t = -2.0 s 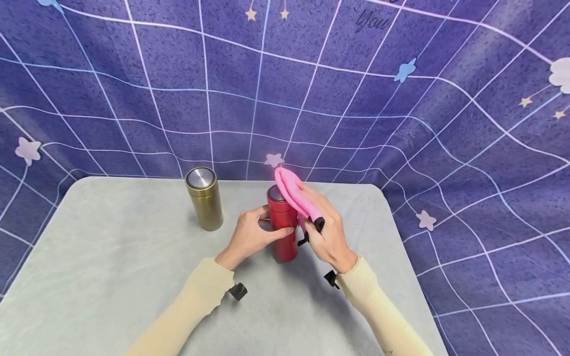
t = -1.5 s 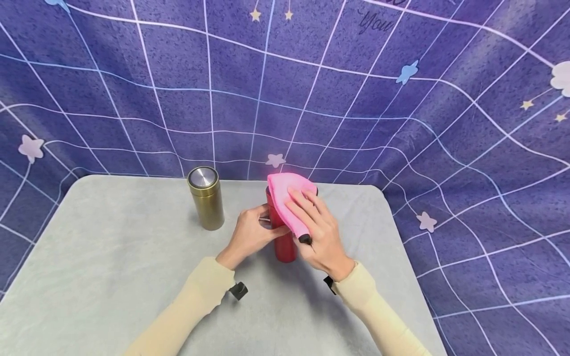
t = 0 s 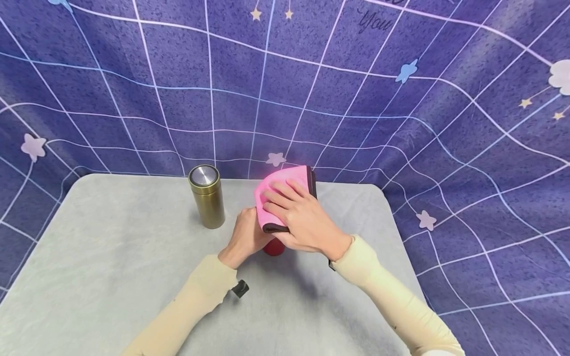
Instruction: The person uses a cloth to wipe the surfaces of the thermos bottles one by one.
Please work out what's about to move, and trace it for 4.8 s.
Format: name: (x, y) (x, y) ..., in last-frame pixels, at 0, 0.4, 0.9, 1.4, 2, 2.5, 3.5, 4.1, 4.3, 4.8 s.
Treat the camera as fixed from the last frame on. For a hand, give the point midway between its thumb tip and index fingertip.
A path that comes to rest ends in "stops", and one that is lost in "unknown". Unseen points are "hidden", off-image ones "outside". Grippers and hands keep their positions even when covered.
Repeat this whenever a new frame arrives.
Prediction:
red thermos bottle: (274, 245) (275, 245) (274, 241) (277, 228) (281, 221) (281, 221) (280, 218) (276, 217) (275, 217) (274, 212)
pink cloth with black trim: (285, 197) (286, 194) (285, 191) (284, 188) (286, 191) (291, 188) (295, 190) (288, 190) (287, 191) (309, 203)
left hand: (266, 224) (270, 224) (274, 225) (277, 222) (279, 223) (280, 220) (279, 216) (276, 212) (276, 211) (271, 209)
right hand: (259, 216) (260, 213) (263, 210) (265, 204) (276, 191) (289, 190) (290, 188) (283, 203) (282, 205) (310, 194)

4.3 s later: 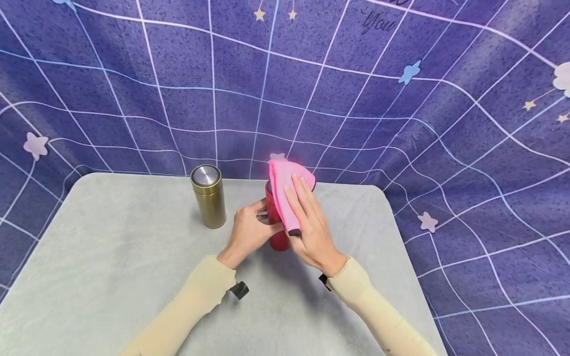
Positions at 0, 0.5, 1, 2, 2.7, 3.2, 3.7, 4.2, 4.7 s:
red thermos bottle: (276, 218) (276, 212) (266, 216) (261, 203) (262, 204) (265, 203) (266, 201) stops
pink cloth with black trim: (289, 192) (310, 204) (317, 223) (310, 225) (307, 227) (296, 236) (290, 242) (298, 232) (308, 221)
left hand: (277, 212) (273, 210) (263, 215) (258, 208) (259, 209) (261, 209) (262, 208) stops
right hand: (284, 205) (312, 194) (325, 212) (303, 220) (308, 212) (305, 212) (299, 219) (303, 219) (304, 212)

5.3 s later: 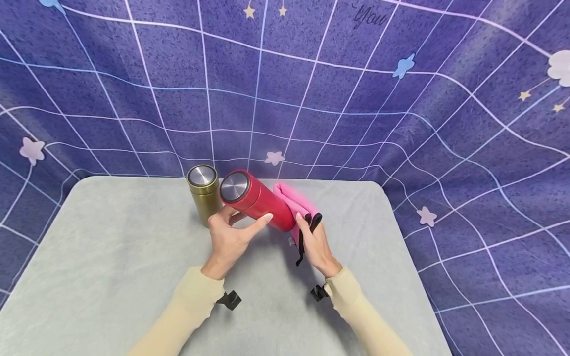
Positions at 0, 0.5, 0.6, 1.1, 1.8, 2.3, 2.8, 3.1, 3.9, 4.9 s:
red thermos bottle: (258, 201) (258, 202) (259, 202) (264, 202) (274, 198) (274, 200) (287, 202) (294, 199) (302, 195) (303, 196)
pink cloth with black trim: (298, 211) (299, 214) (299, 215) (298, 231) (306, 237) (322, 243) (336, 246) (345, 240) (353, 226) (352, 232)
left hand: (255, 206) (256, 209) (256, 209) (262, 209) (269, 204) (271, 206) (282, 204) (291, 200) (299, 195) (295, 198)
right hand: (284, 202) (293, 207) (296, 208) (302, 209) (313, 220) (329, 229) (346, 234) (354, 230) (362, 215) (361, 222)

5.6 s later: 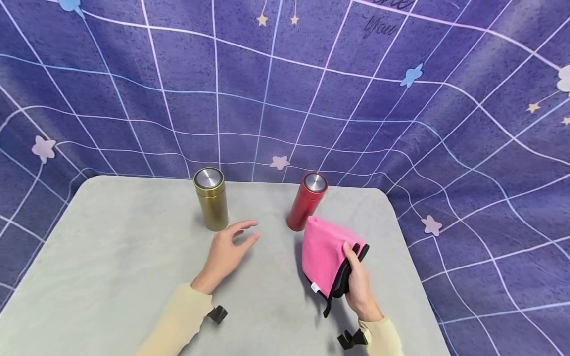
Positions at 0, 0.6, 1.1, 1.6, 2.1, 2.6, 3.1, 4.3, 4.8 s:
pink cloth with black trim: (330, 256) (293, 241) (278, 218) (273, 207) (275, 204) (275, 207) (273, 207) (242, 203) (245, 204)
left hand: (253, 228) (197, 221) (184, 195) (193, 183) (202, 179) (204, 181) (201, 184) (204, 190) (206, 187)
right hand: (334, 245) (296, 225) (281, 202) (275, 191) (277, 189) (277, 190) (273, 191) (230, 204) (233, 202)

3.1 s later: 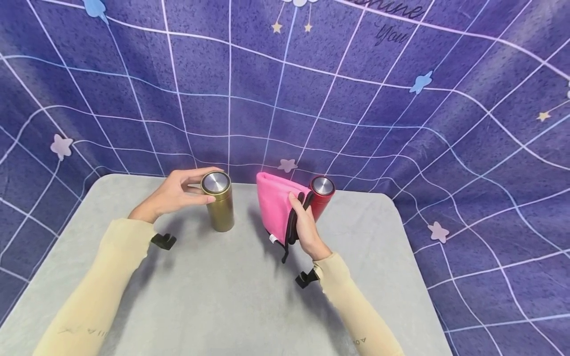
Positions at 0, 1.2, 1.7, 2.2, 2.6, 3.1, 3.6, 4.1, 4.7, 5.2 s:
pink cloth with black trim: (281, 209) (252, 204) (255, 205) (255, 208) (258, 209) (258, 212) (259, 215) (260, 212) (257, 211) (247, 220)
gold thermos bottle: (219, 202) (226, 207) (229, 206) (226, 205) (226, 203) (222, 200) (224, 199) (229, 207) (230, 215) (225, 215)
right hand: (282, 193) (240, 204) (243, 203) (244, 205) (247, 206) (246, 210) (246, 212) (248, 210) (245, 211) (238, 230)

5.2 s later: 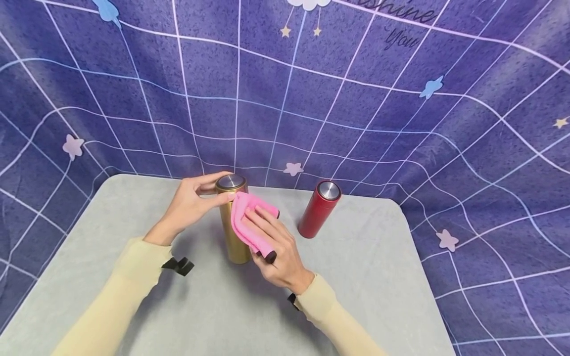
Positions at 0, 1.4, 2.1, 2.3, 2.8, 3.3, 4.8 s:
pink cloth with black trim: (252, 223) (245, 235) (246, 247) (247, 250) (246, 260) (247, 266) (276, 222)
gold thermos bottle: (231, 218) (233, 202) (234, 208) (234, 209) (231, 209) (230, 211) (234, 217)
right hand: (243, 233) (231, 251) (232, 263) (232, 266) (230, 277) (230, 286) (281, 210)

